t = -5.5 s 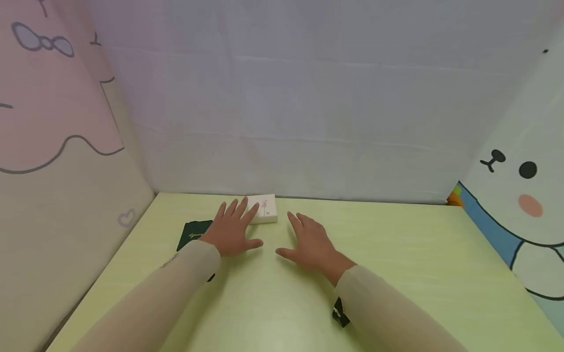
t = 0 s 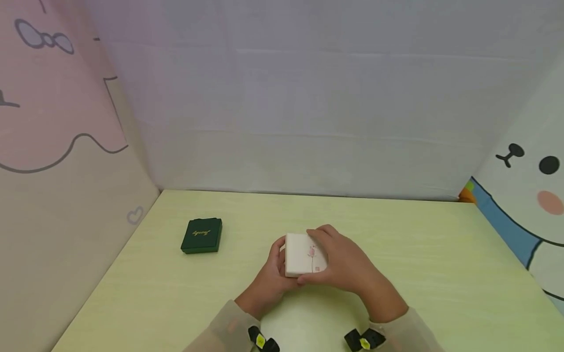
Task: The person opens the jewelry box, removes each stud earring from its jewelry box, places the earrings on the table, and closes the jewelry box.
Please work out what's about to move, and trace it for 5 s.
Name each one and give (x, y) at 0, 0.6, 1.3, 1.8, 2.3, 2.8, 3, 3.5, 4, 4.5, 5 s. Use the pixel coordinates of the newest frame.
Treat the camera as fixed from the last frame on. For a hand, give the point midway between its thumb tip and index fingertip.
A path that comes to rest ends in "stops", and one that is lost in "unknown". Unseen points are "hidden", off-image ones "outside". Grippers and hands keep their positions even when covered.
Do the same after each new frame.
white box lid with pink flower print: (305, 253) (304, 253) (304, 249) (306, 247) (301, 251) (305, 243) (316, 236) (338, 209) (351, 192) (349, 196) (343, 209)
white jewelry box base with black insert: hidden hidden hidden hidden hidden (300, 270) (304, 260) (306, 255) stops
right hand: (301, 255) (300, 253) (300, 250) (301, 248) (297, 250) (300, 244) (311, 238) (334, 211) (349, 194) (347, 198) (340, 211)

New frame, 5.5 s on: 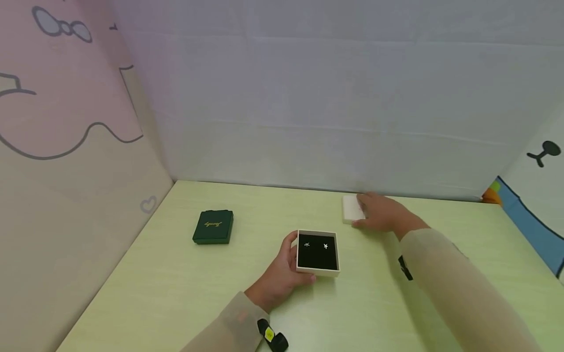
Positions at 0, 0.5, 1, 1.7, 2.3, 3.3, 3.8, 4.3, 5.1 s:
right hand: (354, 212) (354, 211) (358, 209) (351, 218) (327, 240) (326, 249) stops

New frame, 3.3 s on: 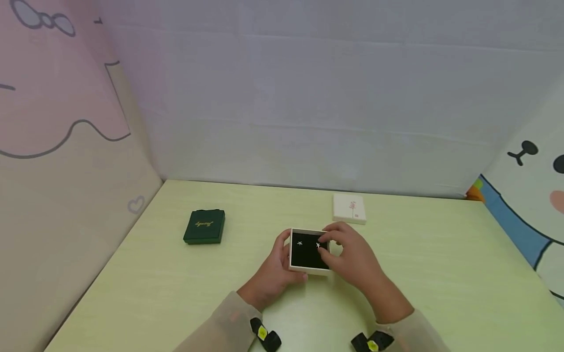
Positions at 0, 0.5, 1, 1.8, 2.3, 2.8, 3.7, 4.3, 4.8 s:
silver star stud earring: (318, 244) (318, 246) (316, 245) (316, 246) (317, 243) (319, 241) (344, 227) (357, 219) (356, 224)
right hand: (318, 247) (318, 248) (316, 247) (316, 248) (317, 245) (319, 243) (345, 226) (358, 218) (359, 223)

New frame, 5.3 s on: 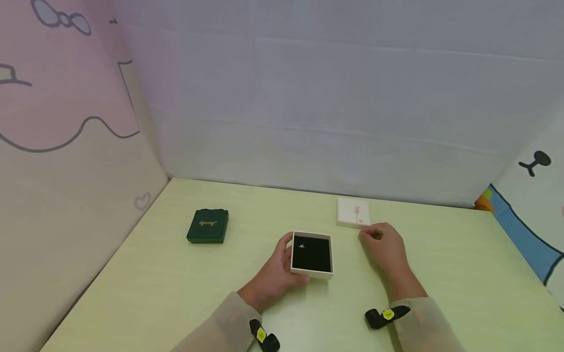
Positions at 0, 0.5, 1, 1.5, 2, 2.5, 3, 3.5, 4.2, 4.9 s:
right hand: (361, 234) (361, 237) (361, 235) (353, 225) (330, 229) (312, 240) (305, 246) (302, 247) (301, 250) (304, 252)

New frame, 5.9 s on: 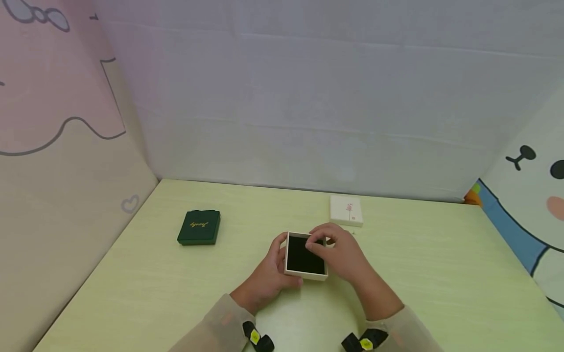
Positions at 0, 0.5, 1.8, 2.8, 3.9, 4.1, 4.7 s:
silver star stud earring: (306, 245) (312, 241) (346, 220) (340, 232) (339, 232) (339, 232) hidden
right hand: (307, 245) (312, 242) (347, 219) (342, 230) (340, 232) (340, 232) (348, 221)

